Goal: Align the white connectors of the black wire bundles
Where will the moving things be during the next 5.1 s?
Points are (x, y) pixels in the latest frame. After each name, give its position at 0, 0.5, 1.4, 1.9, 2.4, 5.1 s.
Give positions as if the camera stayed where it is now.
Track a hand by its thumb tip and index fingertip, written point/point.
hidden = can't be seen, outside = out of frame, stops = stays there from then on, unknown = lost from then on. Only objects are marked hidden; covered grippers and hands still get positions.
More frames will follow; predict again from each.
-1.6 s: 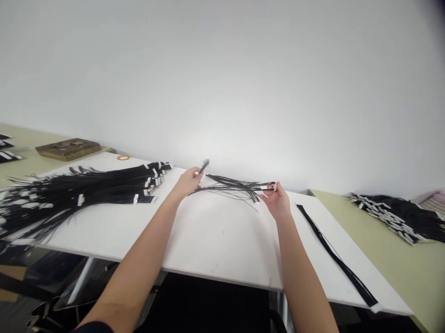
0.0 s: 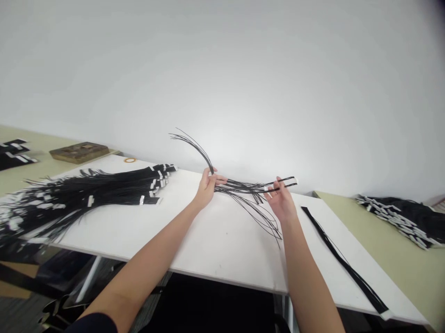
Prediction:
black wire bundle with white connector: (226, 190) (230, 206) (234, 221) (240, 209) (236, 208) (226, 206)
left hand: (215, 173)/(217, 173) (224, 184)/(227, 182) (228, 192)/(234, 190) (244, 200)/(236, 183) (238, 191)/(235, 195) (235, 188)/(233, 192)
right hand: (282, 183)/(278, 179) (250, 195)/(242, 200) (228, 209)/(228, 215) (242, 194)/(244, 202) (240, 196)/(240, 198) (229, 204)/(225, 212)

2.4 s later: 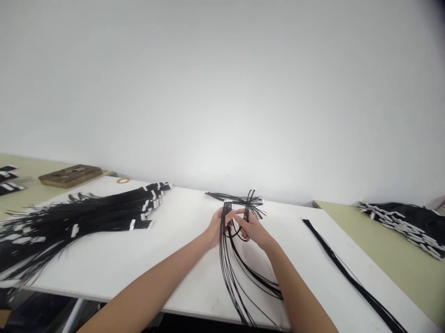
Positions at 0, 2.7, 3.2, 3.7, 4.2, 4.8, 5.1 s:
black wire bundle with white connector: (233, 228) (222, 227) (225, 229) (225, 230) (226, 228) (228, 228) (231, 227)
left hand: (235, 209)/(232, 213) (231, 206)/(230, 210) (239, 215)/(234, 212) (239, 215)/(236, 215) (236, 210)/(232, 210) (231, 208)/(228, 205) (243, 237)/(231, 201)
right hand: (237, 214)/(237, 216) (225, 225)/(222, 234) (216, 241)/(221, 249) (217, 243)/(218, 250) (220, 234)/(227, 237) (225, 222)/(226, 226) (226, 223)/(228, 226)

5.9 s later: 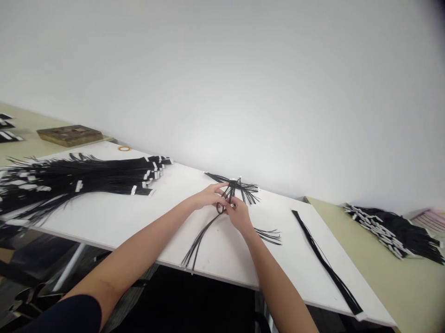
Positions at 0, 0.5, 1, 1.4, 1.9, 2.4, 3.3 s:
black wire bundle with white connector: (225, 205) (224, 205) (226, 207) (227, 204) (224, 208) (224, 209) (225, 214)
left hand: (226, 203)/(231, 184) (221, 204)/(227, 184) (219, 204)/(227, 188) (222, 203)/(228, 188) (228, 200)/(227, 193) (227, 191)/(224, 190) (226, 182)/(229, 195)
right hand: (225, 203)/(225, 205) (235, 193)/(233, 196) (241, 192)/(238, 194) (232, 198)/(227, 199) (224, 206)/(222, 209) (245, 197)/(240, 191) (234, 197)/(228, 197)

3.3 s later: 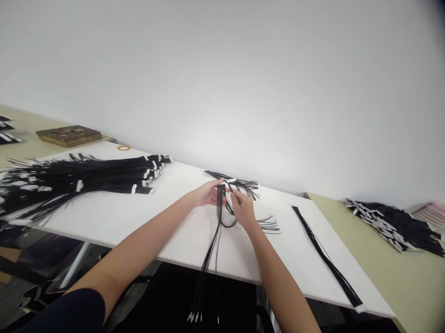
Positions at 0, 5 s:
left hand: (225, 179)/(228, 191) (218, 177)/(218, 189)
right hand: (233, 193)/(227, 194) (296, 179)/(293, 173)

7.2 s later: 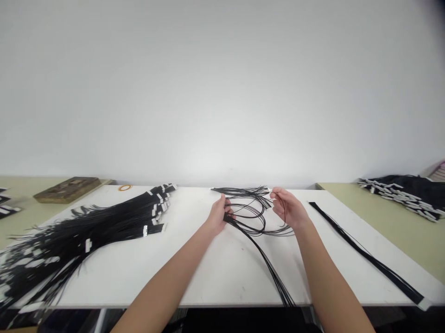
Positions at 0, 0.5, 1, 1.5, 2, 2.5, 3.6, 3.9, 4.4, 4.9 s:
black wire bundle with white connector: (242, 223) (243, 225) (242, 225) (246, 231) (245, 232) (244, 231) (246, 234) (246, 234) (246, 236) (247, 238)
left hand: (224, 192)/(228, 203) (222, 190)/(229, 202) (226, 192)/(233, 204) (233, 196)/(241, 206) (233, 196)/(243, 206) (233, 195)/(243, 204) (237, 198)/(246, 209) (238, 199)/(247, 207) (238, 198)/(248, 206) (240, 201)/(250, 206)
right hand: (279, 193)/(272, 193) (289, 183)/(282, 183) (258, 198)/(257, 200) (255, 204)/(253, 204) (253, 206)/(250, 208) (255, 208)/(254, 214) (245, 207)/(251, 210) (244, 206)/(252, 211) (250, 209)/(244, 210) (249, 210)/(243, 212)

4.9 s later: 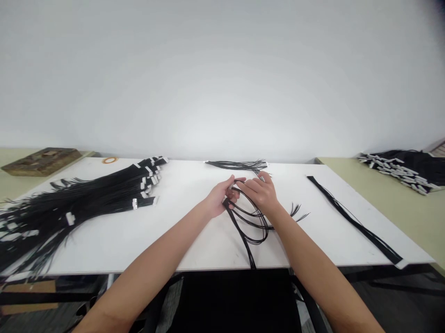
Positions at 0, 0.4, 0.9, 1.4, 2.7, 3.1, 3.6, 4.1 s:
black wire bundle with white connector: (241, 211) (241, 211) (240, 206) (234, 202) (234, 203) (235, 203) stops
left hand: (235, 175)/(245, 179) (234, 176)/(243, 184) (229, 170)/(237, 180) (219, 166)/(227, 175) (220, 167)/(228, 176) (222, 167)/(232, 176) (224, 166)/(236, 174) (226, 167)/(238, 173)
right hand: (244, 183)/(238, 185) (243, 183)/(237, 186) (242, 180)/(239, 175) (229, 197)/(235, 201) (286, 157)/(279, 160) (268, 164)/(266, 167) (244, 180)/(242, 184) (243, 180)/(242, 187)

